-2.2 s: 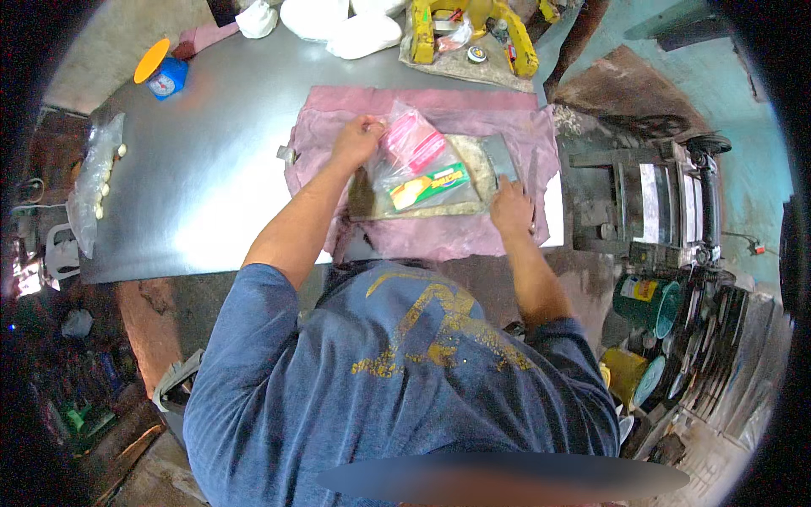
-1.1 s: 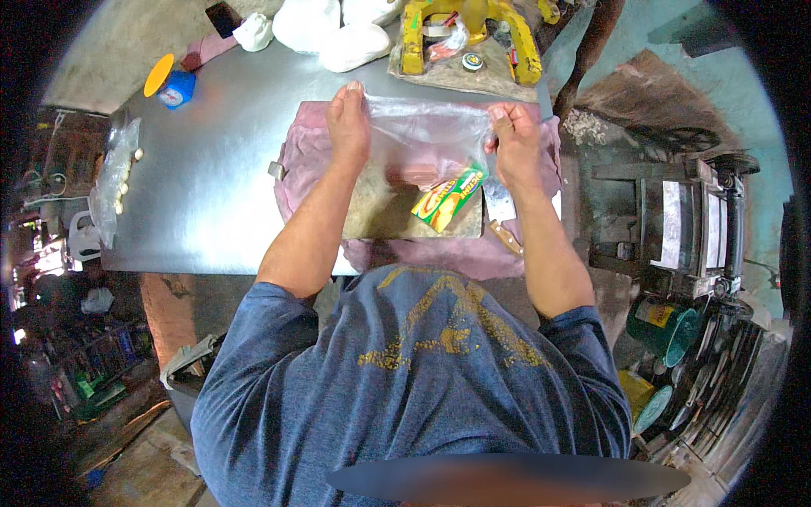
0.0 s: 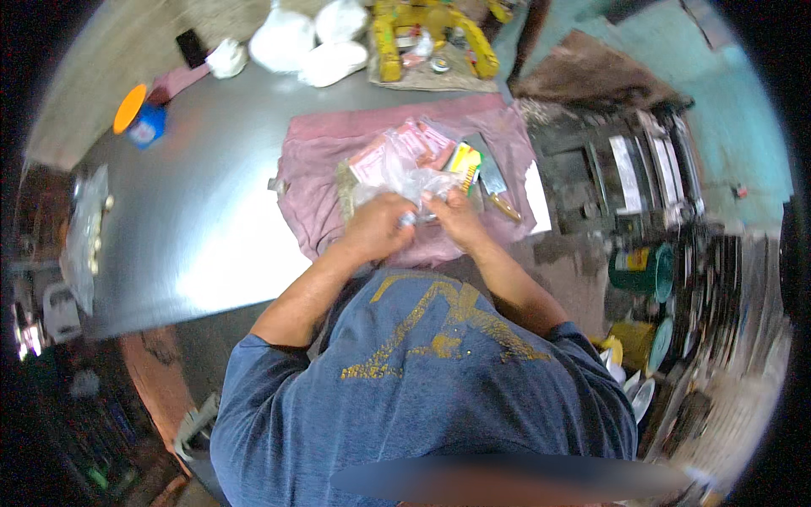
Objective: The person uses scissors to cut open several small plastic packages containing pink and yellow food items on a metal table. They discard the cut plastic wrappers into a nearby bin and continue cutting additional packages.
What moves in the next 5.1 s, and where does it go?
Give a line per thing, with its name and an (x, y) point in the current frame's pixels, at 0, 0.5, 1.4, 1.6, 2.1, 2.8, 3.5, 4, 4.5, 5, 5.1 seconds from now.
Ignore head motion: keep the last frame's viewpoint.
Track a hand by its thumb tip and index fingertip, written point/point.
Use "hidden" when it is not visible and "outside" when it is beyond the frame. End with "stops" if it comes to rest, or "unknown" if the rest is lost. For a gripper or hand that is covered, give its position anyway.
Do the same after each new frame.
clear plastic bag: (405, 190) (501, 220) (646, 275) (654, 286) (676, 321) (665, 385) (627, 425) hidden hidden hidden hidden
left hand: (405, 223)/(407, 208) (511, 220)/(511, 203) (643, 275)/(644, 272) (654, 283)/(651, 285) (675, 320)/(677, 322) (666, 382)/(666, 386) (628, 425)/(626, 425) (579, 484)/(578, 486) (601, 412)/(596, 413) (647, 356)/(640, 352) (657, 348)/(649, 343)
right hand: (421, 198)/(427, 181) (512, 218)/(492, 212) (648, 282)/(648, 277) (656, 289)/(658, 282) (683, 327)/(682, 317) (666, 385)/(664, 384) (631, 440)/(624, 441) (623, 432)/(615, 429) (633, 393)/(629, 387) (655, 333)/(652, 325) (656, 332)/(653, 323)

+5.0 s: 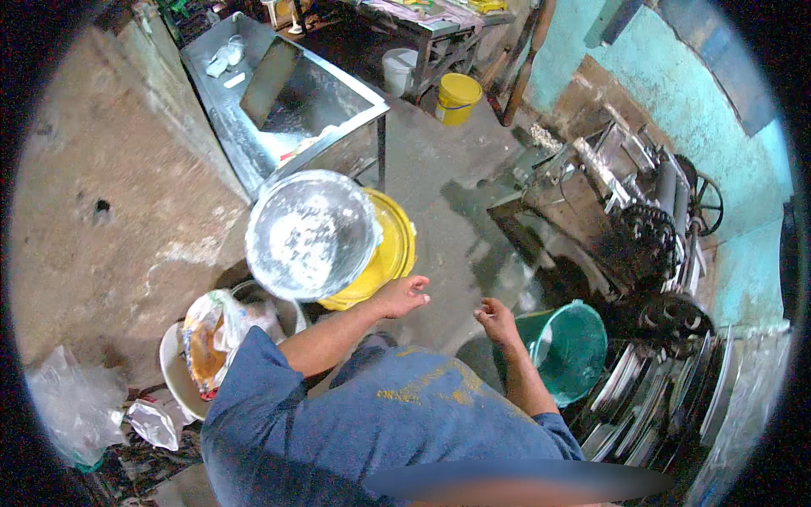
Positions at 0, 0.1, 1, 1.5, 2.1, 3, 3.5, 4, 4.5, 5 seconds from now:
green and yellow food box: hidden hidden outside outside (415, 1) (471, 8) stops
left hand: (426, 301)/(424, 282) (449, 274)/(447, 257) (433, 105)/(426, 105) (376, 77)/(368, 82) (321, 49)/(319, 51) (372, 4)/(372, 3) outside outside outside/(399, 5) (392, 7)/(388, 10)
right hand: (475, 313)/(484, 301) (478, 291)/(486, 278) (496, 133)/(500, 131) (421, 27)/(420, 19) (416, 8)/outside (451, 8)/(464, 9) (411, 3)/(420, 8) outside (421, 20)/(436, 23) (433, 7)/(436, 12)

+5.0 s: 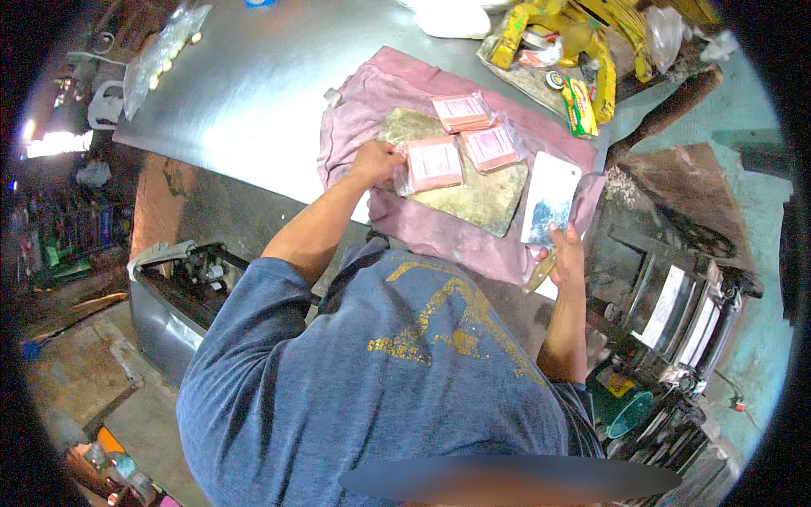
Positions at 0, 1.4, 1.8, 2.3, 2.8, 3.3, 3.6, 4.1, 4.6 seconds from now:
pink-labeled plastic ham packet: (432, 165) (439, 167) (437, 163) (443, 153) (439, 151) (439, 153) (444, 154) (428, 157) (424, 169)
cleaver with wooden handle: (550, 212) (411, 249) (536, 217) stops
left hand: (403, 157)/(396, 162) (412, 156)/(408, 154) (418, 159)/(411, 157) (433, 145)/(433, 141) (418, 150)/(415, 136) (441, 154)/(437, 155) (440, 155)/(435, 157) (427, 152)/(420, 132) (412, 148)/(410, 143)
right hand: (548, 223)/(547, 216) (440, 275)/(457, 226) (533, 221)/(570, 204) (442, 167)/(457, 158) (455, 160)/(457, 160) (459, 155)/(459, 151) (458, 147)/(462, 148) (439, 158)/(443, 156) (435, 169)/(442, 165)

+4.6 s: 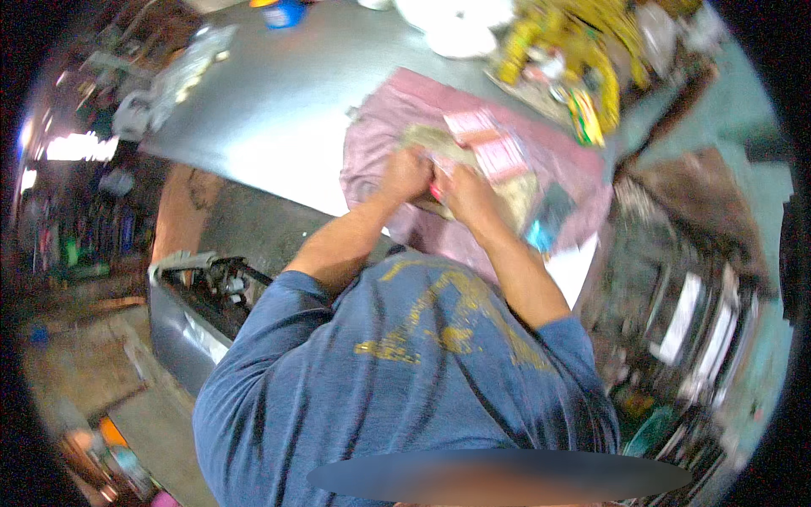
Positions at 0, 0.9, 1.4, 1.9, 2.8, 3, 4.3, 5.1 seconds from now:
pink-labeled plastic ham packet: (438, 180) (465, 163) (452, 169) (459, 165) (467, 163) (475, 168) (464, 180) (467, 165)
left hand: (427, 161)/(425, 157) (442, 149)/(449, 143) (431, 162)/(429, 178) (435, 166)/(441, 171) (450, 173)/(454, 173) (458, 180)/(463, 174) (449, 169)/(460, 167) (444, 165)/(452, 158)
right hand: (449, 179)/(455, 176) (492, 164)/(492, 169) (470, 156)/(476, 167) (472, 156)/(478, 166) (490, 157)/(496, 163) (501, 161)/(508, 164) (486, 164)/(490, 173) (497, 147)/(495, 145)

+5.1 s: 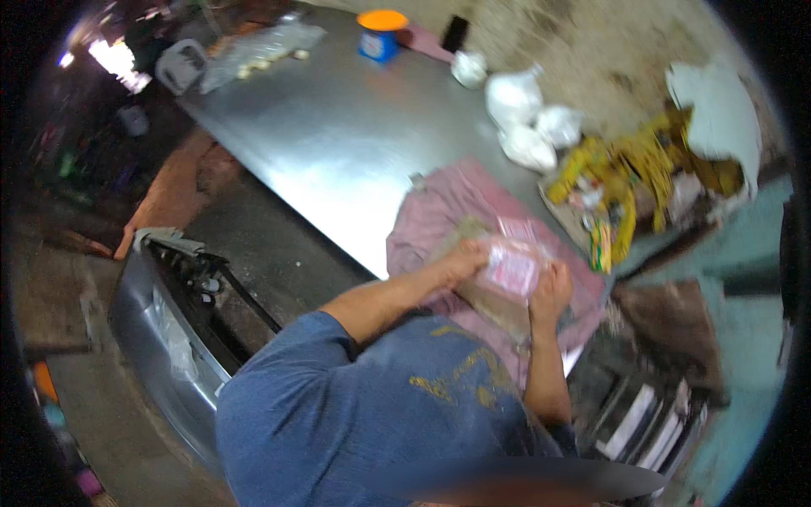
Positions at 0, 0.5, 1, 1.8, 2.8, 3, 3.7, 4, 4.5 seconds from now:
pink-labeled plastic ham packet: (512, 270) (516, 284) (489, 297) (499, 291) (500, 282) stops
left hand: (488, 262)/(496, 258) (491, 271)/(499, 269) (476, 279)/(471, 276) (503, 270)/(494, 265) (499, 273)/(498, 268) (501, 271)/(499, 265) (496, 273)/(498, 262) stops
right hand: (546, 266)/(544, 263) (556, 277)/(556, 274) (519, 271)/(525, 259) (505, 247)/(506, 247) (515, 267)/(520, 253) (517, 270)/(520, 258) (515, 266)/(516, 262) (507, 266)/(505, 261) (510, 261)/(509, 261)

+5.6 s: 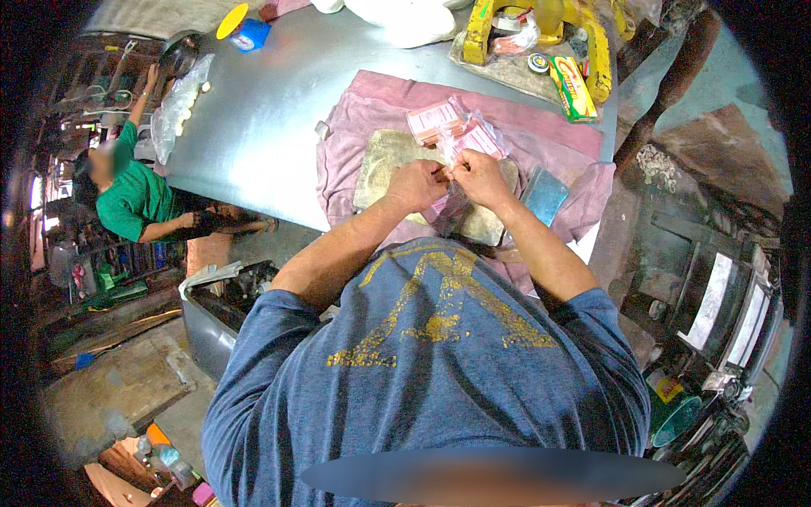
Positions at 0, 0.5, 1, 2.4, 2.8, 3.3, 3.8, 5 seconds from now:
pink-labeled plastic ham packet: (444, 196) (453, 193) (451, 192) (459, 203) (458, 192) (483, 179) (460, 205) (555, 149)
stack of pink ham slices: hidden hidden hidden hidden hidden (456, 181) (432, 198) (417, 173)
left hand: (445, 184)/(440, 175) (445, 177)/(439, 171) (450, 177)/(447, 166) (448, 191)/(454, 164) (436, 180)/(439, 152) (430, 167)/(427, 144) (420, 191)/(425, 174) (294, 171)/(314, 178)
right hand: (449, 170)/(458, 170) (461, 172)/(469, 164) (455, 213)/(460, 173) (467, 186)/(470, 180) (488, 175)/(486, 185) (531, 160)/(524, 166) (476, 181)/(475, 180) (563, 160)/(577, 154)

